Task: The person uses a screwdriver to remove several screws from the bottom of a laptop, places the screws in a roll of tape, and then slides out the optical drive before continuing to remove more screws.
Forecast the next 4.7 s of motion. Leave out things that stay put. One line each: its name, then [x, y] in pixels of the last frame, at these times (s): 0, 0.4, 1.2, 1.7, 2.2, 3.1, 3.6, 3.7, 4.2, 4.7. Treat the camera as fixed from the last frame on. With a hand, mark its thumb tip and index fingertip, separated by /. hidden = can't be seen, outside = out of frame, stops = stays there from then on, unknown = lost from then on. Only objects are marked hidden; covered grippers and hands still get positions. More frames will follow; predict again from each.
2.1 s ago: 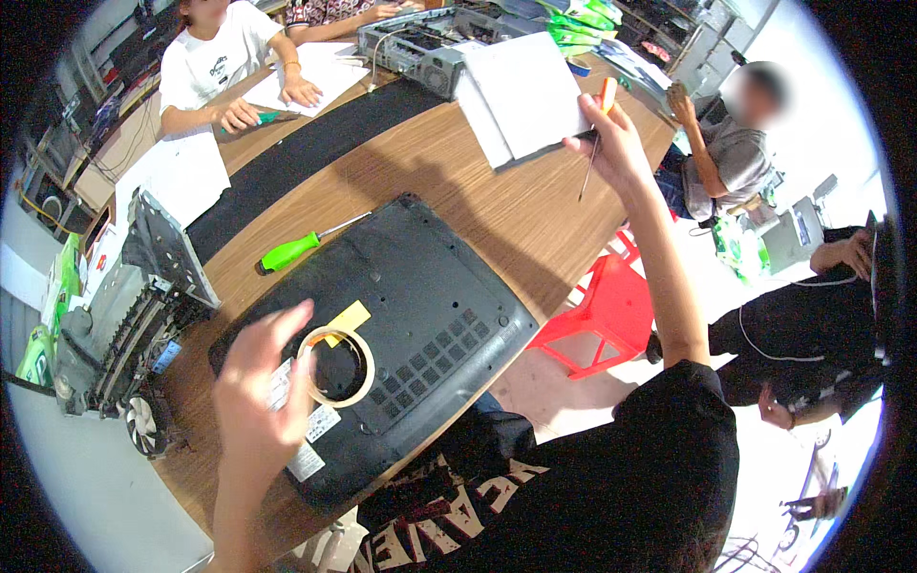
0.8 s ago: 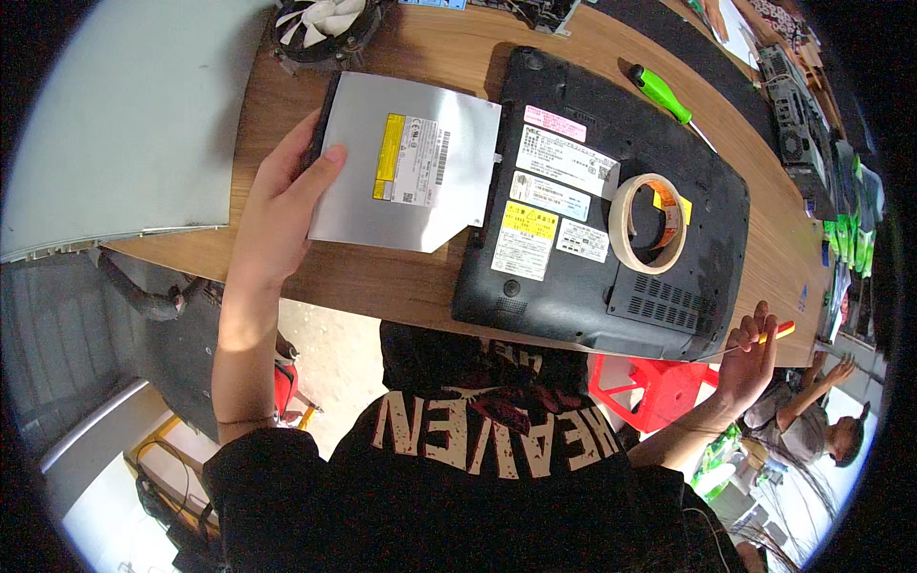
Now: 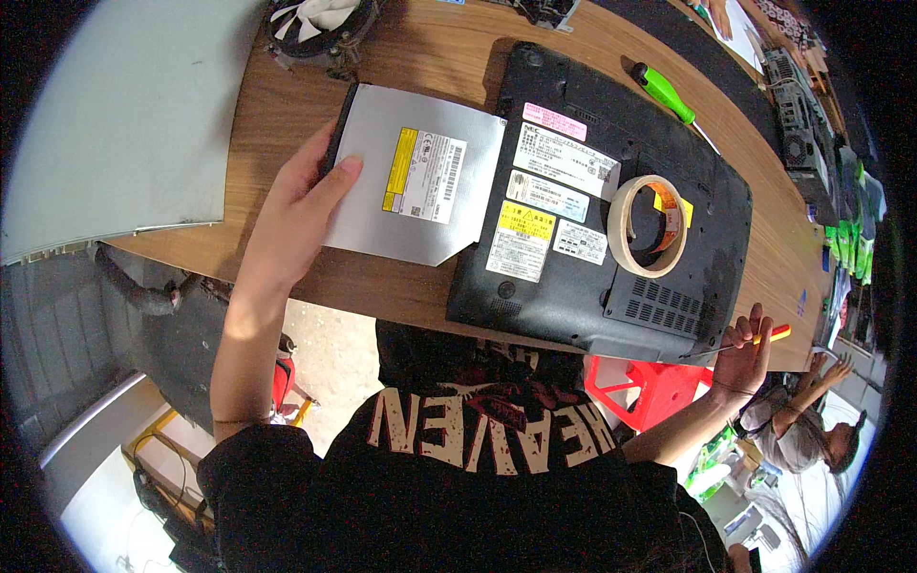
silver optical drive: [415, 172] [328, 141] [404, 150] [423, 153] [424, 161] [397, 142] [406, 157] [408, 158] [500, 178] [536, 183]
black laptop: [606, 212] [606, 212] [606, 212] [606, 212] [606, 212] [606, 212] [584, 211] [587, 212] [633, 229] [639, 229]
yellow and red screwdriver: [759, 338] [758, 350] [757, 347] [757, 347] [758, 345] [726, 302] [726, 309] [727, 305] [750, 310] [753, 313]
left hand: [355, 155]/[357, 124] [256, 162]/[239, 106] [324, 181]/[311, 179] [347, 174]/[342, 163] [340, 191]/[419, 153] [333, 165]/[397, 121] [338, 192]/[416, 150] [339, 190]/[420, 152] [437, 201]/[511, 179] [529, 182]/[499, 123]
right hand: [768, 330]/[765, 321] [769, 342]/[765, 330] [767, 341]/[763, 331] [769, 340]/[765, 328] [768, 338]/[765, 326] [711, 294]/[716, 287] [714, 300]/[722, 293] [715, 296]/[724, 291] [738, 301]/[744, 298] [742, 305]/[746, 300]

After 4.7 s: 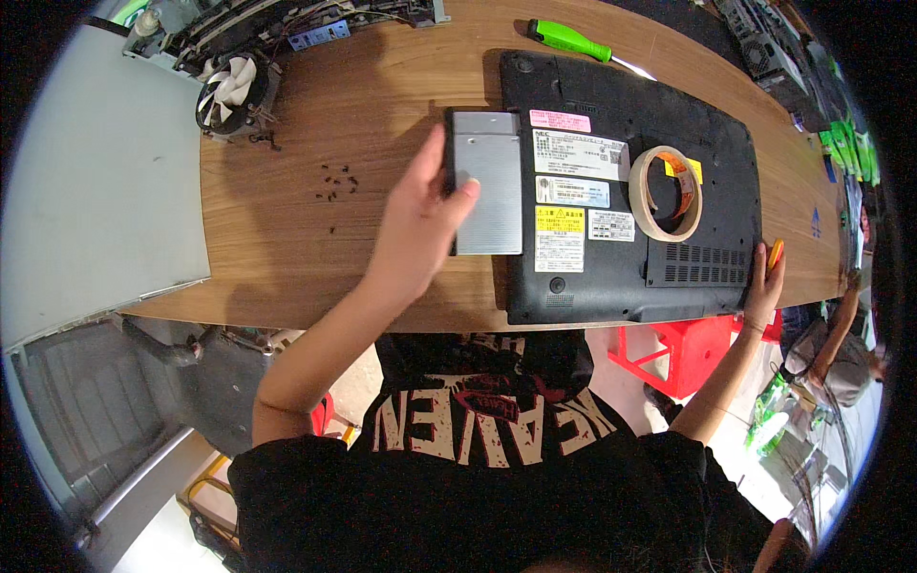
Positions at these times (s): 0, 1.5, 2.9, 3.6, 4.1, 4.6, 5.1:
black laptop: [630, 196] [613, 200] [567, 173] stops
roll of masking tape: [665, 193] [665, 193] [256, 213] [337, 205] stops
yellow and red screwdriver: [775, 255] [766, 221] [771, 270] [715, 272] [750, 294] [757, 331] [758, 350]
left hand: [473, 184]/[434, 131] [507, 193]/[476, 123] [293, 250]/[273, 245] [352, 254]/[338, 243] [318, 246]/[309, 235] [321, 231]/[315, 229] [328, 223]/[313, 222]
right hand: [762, 249]/[766, 243] [747, 219]/[761, 205] [751, 249]/[742, 246] [685, 249]/[683, 259] [734, 272]/[727, 278] [751, 312]/[739, 312] [749, 333]/[739, 330]

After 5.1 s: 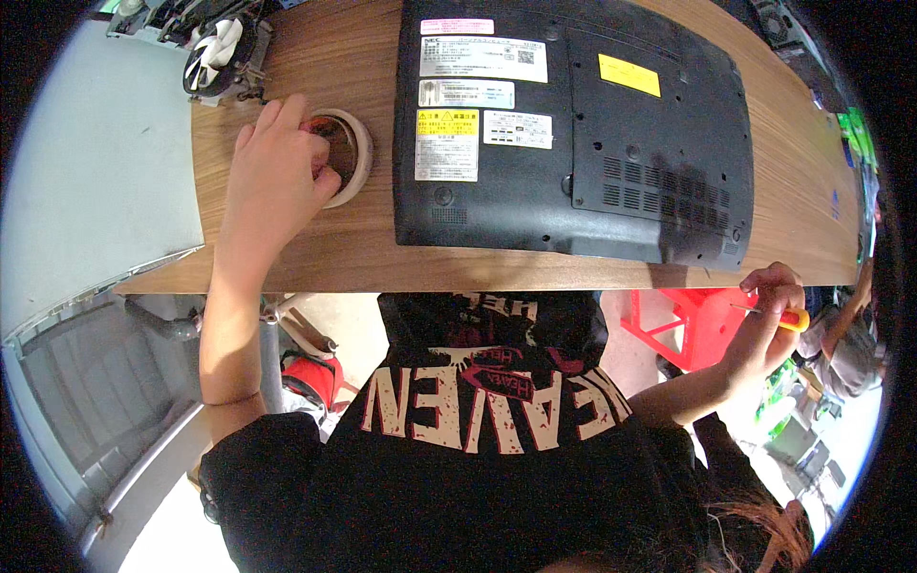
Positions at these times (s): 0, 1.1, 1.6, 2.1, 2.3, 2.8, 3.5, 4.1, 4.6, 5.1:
yellow and red screwdriver: [785, 318] [730, 313] [724, 301] [718, 300] [715, 307] [716, 297] [656, 295] [487, 294] [459, 302] [465, 290]
small black screw: hidden [589, 186] [601, 176] [602, 175] [604, 175] [608, 179] [496, 233] [397, 234] [387, 234] hidden
left hand: [320, 174]/[304, 174] [555, 172]/[552, 228] [555, 159]/[582, 195] [569, 153]/[602, 176] [577, 173]/[597, 191] [581, 182]/[601, 201] [385, 292]/[385, 292] [391, 291]/[375, 309] [391, 288]/[373, 310] [381, 253]/[376, 235]
right hand: [777, 298]/[765, 295] [800, 381]/[768, 340] [783, 351]/[754, 317] [774, 362]/[750, 321] [749, 358]/[745, 318] [753, 336]/[738, 305] [729, 314]/[688, 273] [476, 336]/[506, 294] [436, 339]/[484, 302] [416, 273]/[452, 253]

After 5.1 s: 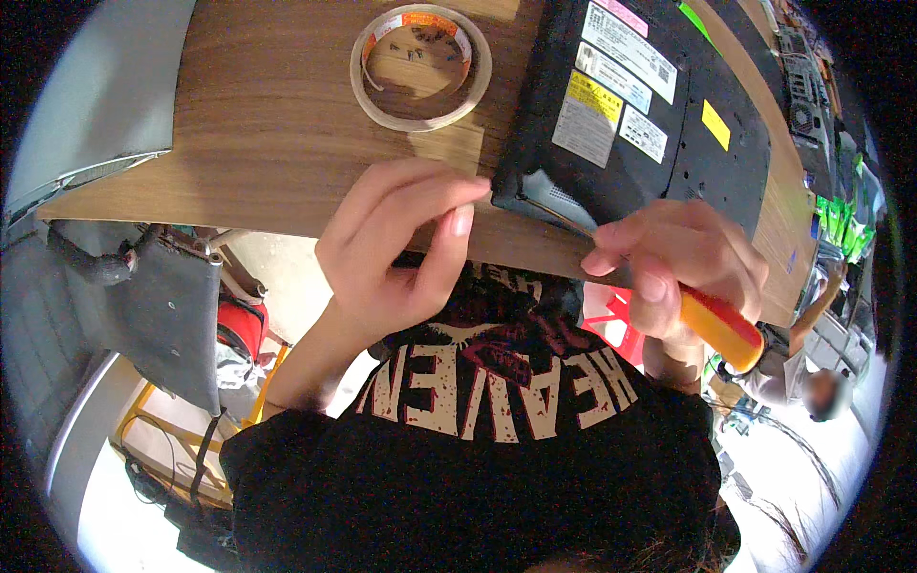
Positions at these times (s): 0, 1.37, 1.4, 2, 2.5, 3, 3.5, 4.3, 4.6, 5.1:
yellow and red screwdriver: [681, 301] [721, 251] [727, 244] [681, 154] [667, 189] [623, 143] [645, 195] outside outside [690, 46]
small black screw: hidden hidden hidden hidden hidden hidden hidden hidden [400, 48] [467, 63]
left hand: [468, 208]/[483, 186] [568, 236]/[578, 195] [567, 228]/[576, 185] [565, 214]/[573, 165] [583, 204]/[590, 172] [574, 201]/[581, 175] [553, 199]/[572, 182] [285, 116]/[290, 100] [284, 116]/[290, 99] [436, 104]/[409, 60]
right hand: [644, 273]/[633, 249] [662, 276]/[746, 234] [663, 267]/[751, 229] [634, 280]/[715, 229] [637, 281]/[707, 228] [647, 271]/[708, 220] [644, 288]/[689, 234] outside outside [778, 60]/[726, 11]

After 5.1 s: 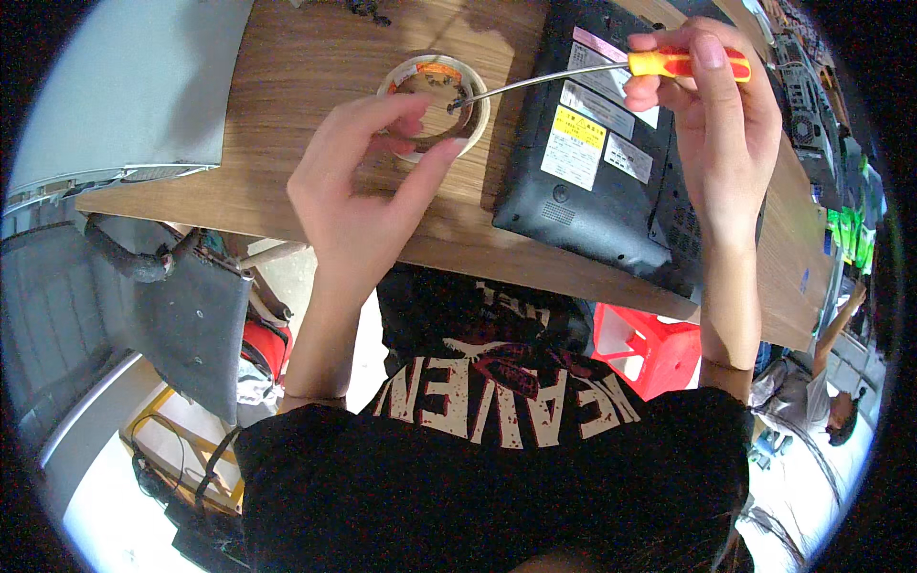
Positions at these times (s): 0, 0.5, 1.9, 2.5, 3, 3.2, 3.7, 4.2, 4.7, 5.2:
yellow and red screwdriver: [633, 64] [582, 74] [704, 284] [702, 289] [704, 311] [699, 333] [676, 350] [691, 339] [698, 335] [722, 292]
small black screw: [453, 106] [454, 106] [605, 252] [607, 249] [623, 256] [639, 263] [634, 260] [629, 258] [646, 261] [645, 260]
left hand: [434, 140]/[410, 105] [411, 114]/[405, 102] [539, 170]/[561, 162] [533, 180]/[554, 172] [530, 181]/[551, 173] [540, 192]/[563, 185] [572, 234]/[598, 231] [577, 240]/[598, 236] [574, 238]/[595, 234] [573, 235]/[594, 231]
right hand: [711, 54]/[663, 24] [633, 54]/[618, 50] [747, 290]/[733, 276] [744, 300]/[731, 286] [740, 335]/[736, 318] [716, 364]/[722, 351] [672, 397]/[687, 388] [693, 372]/[701, 365] [703, 358]/[719, 353] [757, 303]/[750, 295]

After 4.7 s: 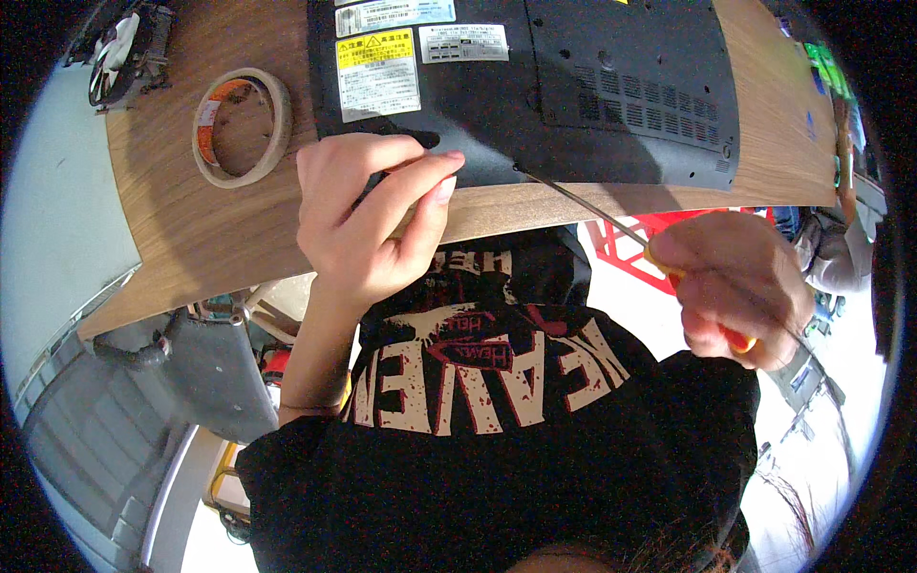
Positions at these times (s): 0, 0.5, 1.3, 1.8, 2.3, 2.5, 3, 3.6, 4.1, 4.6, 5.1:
yellow and red screwdriver: [652, 252] [674, 168] [646, 225] [630, 170] [646, 148] [626, 190] [645, 187] [669, 184] [633, 151] [628, 170] [623, 185]
left hand: [436, 175]/[448, 161] [426, 174]/[438, 158] [424, 172]/[436, 157] [577, 182]/[583, 161] [595, 181]/[587, 141] [563, 197]/[571, 155] [593, 183]/[619, 138] [599, 212]/[626, 155] [574, 206]/[584, 144] [578, 190]/[594, 135] [573, 195]/[608, 149]
right hand: [673, 286]/[697, 276] [743, 171]/[729, 160] [670, 254]/[695, 251] [567, 220]/[651, 108] [612, 206]/[714, 133] [631, 308]/[718, 206] [686, 179]/[700, 189] [694, 188]/[697, 161] [648, 286]/[718, 175] [686, 273]/[685, 173] [617, 253]/[702, 182]

